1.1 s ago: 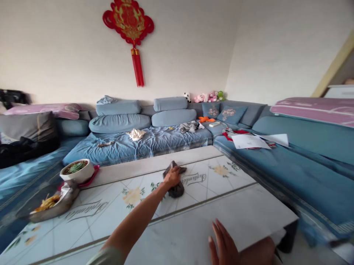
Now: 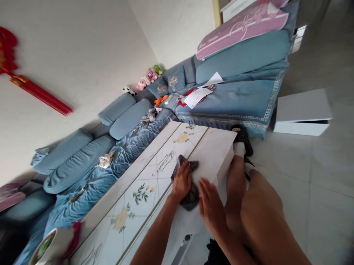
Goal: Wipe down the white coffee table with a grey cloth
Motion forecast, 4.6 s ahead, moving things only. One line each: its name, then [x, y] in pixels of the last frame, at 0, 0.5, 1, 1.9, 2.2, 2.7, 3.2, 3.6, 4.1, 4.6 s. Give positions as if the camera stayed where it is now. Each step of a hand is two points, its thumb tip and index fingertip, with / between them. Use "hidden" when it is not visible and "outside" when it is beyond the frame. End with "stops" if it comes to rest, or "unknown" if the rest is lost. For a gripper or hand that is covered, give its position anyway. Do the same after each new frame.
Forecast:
dark grey cloth: [186, 182] [174, 227] [167, 250] [157, 259] [177, 215] [186, 197] [181, 202] [200, 164] [155, 242] [192, 152]
left hand: [187, 174]/[189, 164] [178, 225]/[183, 206] [173, 241]/[180, 221] [161, 248]/[169, 228] [180, 210]/[186, 194] [190, 190]/[194, 178] [184, 196]/[188, 181] [204, 157]/[205, 151] [158, 234]/[162, 210] [193, 146]/[195, 142]

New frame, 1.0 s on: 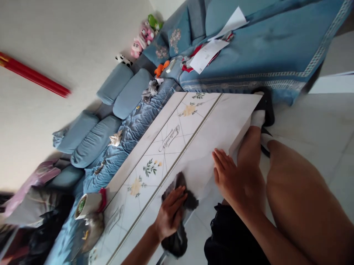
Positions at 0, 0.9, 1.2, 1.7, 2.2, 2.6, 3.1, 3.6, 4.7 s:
dark grey cloth: [177, 214] [169, 219] [185, 187] [194, 171] [189, 175] [210, 137] [166, 207] [201, 125] [192, 120]
left hand: [182, 206]/[189, 192] [172, 211]/[178, 196] [189, 182]/[194, 167] [198, 164]/[203, 152] [192, 170]/[197, 155] [215, 129]/[216, 122] [169, 200]/[170, 182] [202, 118]/[204, 114] [195, 113]/[195, 111]

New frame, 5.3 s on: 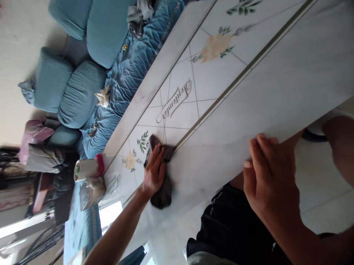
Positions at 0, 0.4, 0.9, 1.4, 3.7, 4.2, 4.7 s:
dark grey cloth: [159, 172] [194, 59] [146, 201] [183, 67] [180, 91] [135, 187] [148, 90]
left hand: [163, 163]/[164, 146] [199, 39]/[201, 38] [153, 190]/[150, 175] [186, 53]/[191, 54] [189, 80]/[184, 78] [140, 175]/[132, 162] [158, 74]/[158, 73]

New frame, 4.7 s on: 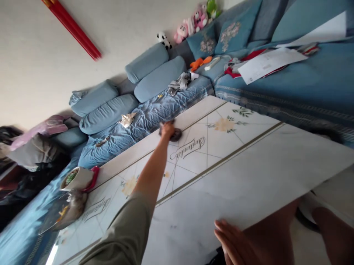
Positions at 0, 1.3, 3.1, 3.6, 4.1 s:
dark grey cloth: [171, 131] [247, 138] [322, 174] [141, 219] [191, 155]
left hand: [183, 124]/[182, 123] [254, 132]/[257, 125] outside [144, 226]/[149, 210] [196, 148]/[197, 140]
right hand: [229, 245]/[213, 231] [236, 257]/[219, 231] [230, 252]/[230, 228] outside outside

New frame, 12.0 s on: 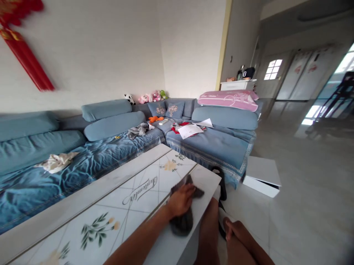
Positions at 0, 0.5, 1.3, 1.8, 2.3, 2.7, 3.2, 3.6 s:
dark grey cloth: [183, 205] [188, 206] [198, 206] [205, 198] [212, 191] outside outside [208, 195]
right hand: [224, 220]/[228, 239] [218, 219]/[221, 237] [227, 222]/[229, 241] [221, 219]/[223, 237] [225, 222]/[227, 240] [227, 222]/[228, 240] [223, 220]/[225, 237] [226, 222]/[228, 239]

